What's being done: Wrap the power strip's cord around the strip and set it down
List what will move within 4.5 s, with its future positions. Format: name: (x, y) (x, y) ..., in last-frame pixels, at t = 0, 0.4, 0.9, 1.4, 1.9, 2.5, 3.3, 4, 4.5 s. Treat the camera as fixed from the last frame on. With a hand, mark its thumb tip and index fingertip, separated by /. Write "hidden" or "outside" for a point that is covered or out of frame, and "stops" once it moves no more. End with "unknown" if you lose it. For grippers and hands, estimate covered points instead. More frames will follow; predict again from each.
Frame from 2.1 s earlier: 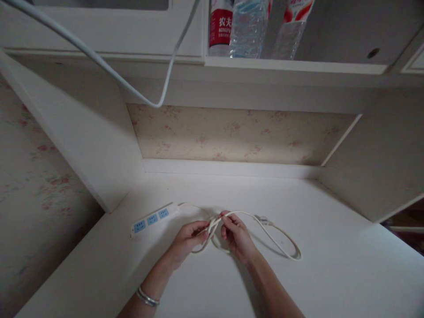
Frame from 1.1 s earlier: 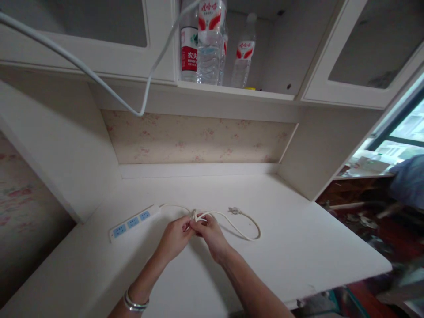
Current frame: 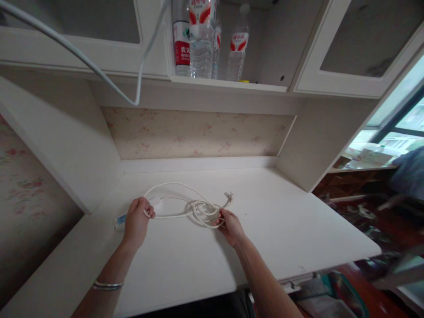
left hand: (148, 197)/(146, 207) (152, 225)/(153, 238) (161, 203)/(165, 205) (211, 214)/(210, 213) (208, 213)/(207, 214) (191, 205)/(192, 206) (180, 222)/(194, 220) (163, 202)/(165, 199) (165, 180)/(165, 173)
right hand: (220, 208)/(219, 215) (218, 210)/(218, 214) (216, 213)/(219, 215) (218, 216)/(220, 217) (220, 211)/(222, 213) (222, 209)/(225, 212) (226, 202)/(223, 209) (230, 200)/(227, 207) (218, 214)/(215, 208)

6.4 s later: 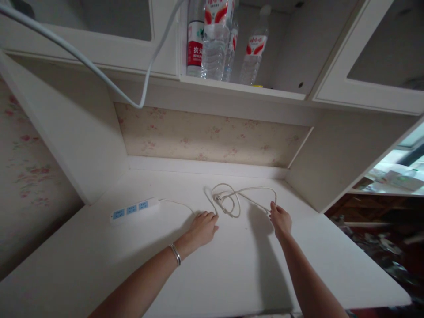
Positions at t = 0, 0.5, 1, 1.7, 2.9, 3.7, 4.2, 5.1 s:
white power strip with cord: (133, 209) (118, 209) (113, 209) stops
left hand: (216, 227)/(218, 221) (171, 202)/(175, 196) (147, 194)/(148, 194) (233, 235)/(235, 221) (183, 208)/(185, 215) (195, 223)/(198, 220) (189, 217)/(191, 219) (158, 203)/(158, 205)

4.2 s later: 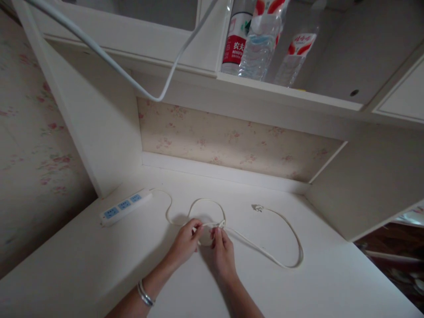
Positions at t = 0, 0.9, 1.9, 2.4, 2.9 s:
left hand: (203, 226)/(203, 228) (171, 207)/(171, 208) (203, 236)/(211, 234) (203, 234)/(204, 234) (163, 207)/(162, 211)
right hand: (218, 229)/(210, 235) (237, 221)/(233, 225) (228, 226)/(224, 231) (224, 227)/(219, 230) (236, 222)/(232, 223)

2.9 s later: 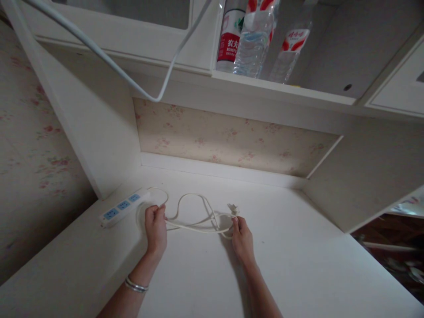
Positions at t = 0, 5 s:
left hand: (163, 206)/(162, 210) (214, 251)/(215, 252)

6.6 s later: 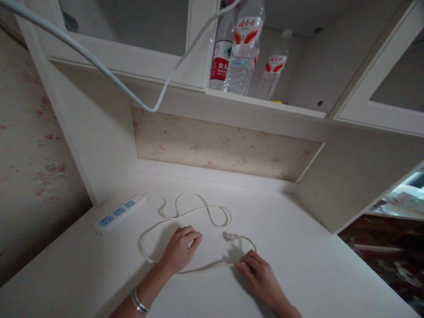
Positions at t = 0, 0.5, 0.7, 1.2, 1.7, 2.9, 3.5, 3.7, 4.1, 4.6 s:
white power strip with cord: (120, 213) (120, 213) (119, 212) (120, 213) (120, 212) (125, 207) (136, 225) (156, 211) (155, 230) (163, 254)
left hand: (200, 238)/(205, 241) (189, 231)/(194, 228) (188, 231)/(193, 225) (185, 231)/(189, 223) (183, 230)/(183, 221) (129, 214)/(120, 218) (136, 237)/(146, 219) (151, 232)/(157, 203) (143, 238)/(163, 219) (149, 263)/(175, 238)
right hand: (241, 264)/(239, 271) (303, 241)/(304, 245) (307, 241)/(308, 245) (273, 231)/(269, 227) (232, 243)/(227, 246) (185, 231)/(184, 214) (160, 209)/(167, 190) (153, 237)/(154, 226) (169, 242)/(173, 238) (193, 215)/(198, 220)

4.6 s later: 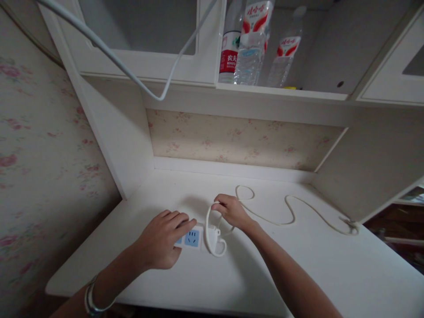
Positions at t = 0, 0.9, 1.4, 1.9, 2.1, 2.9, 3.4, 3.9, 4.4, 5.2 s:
white power strip with cord: (187, 237) (187, 208) (195, 234) (211, 243) (211, 242) (197, 215) (211, 249) (208, 226) (193, 214) (211, 248)
left hand: (176, 244)/(196, 224) (179, 214)/(196, 196) (187, 237)/(214, 229) (208, 256)/(228, 233) (211, 256)/(227, 229) (191, 222)/(207, 205) (205, 258)/(226, 237) (208, 240)/(216, 221) (191, 222)/(199, 206) (200, 258)/(219, 245)
right hand: (211, 204)/(215, 208) (213, 234)/(216, 233) (221, 212)/(229, 204) (210, 211)/(216, 217) (207, 215)/(212, 222) (224, 225)/(226, 228) (219, 202)/(220, 201) (217, 222)/(217, 223) (216, 228)/(216, 230) (207, 208)/(215, 206)

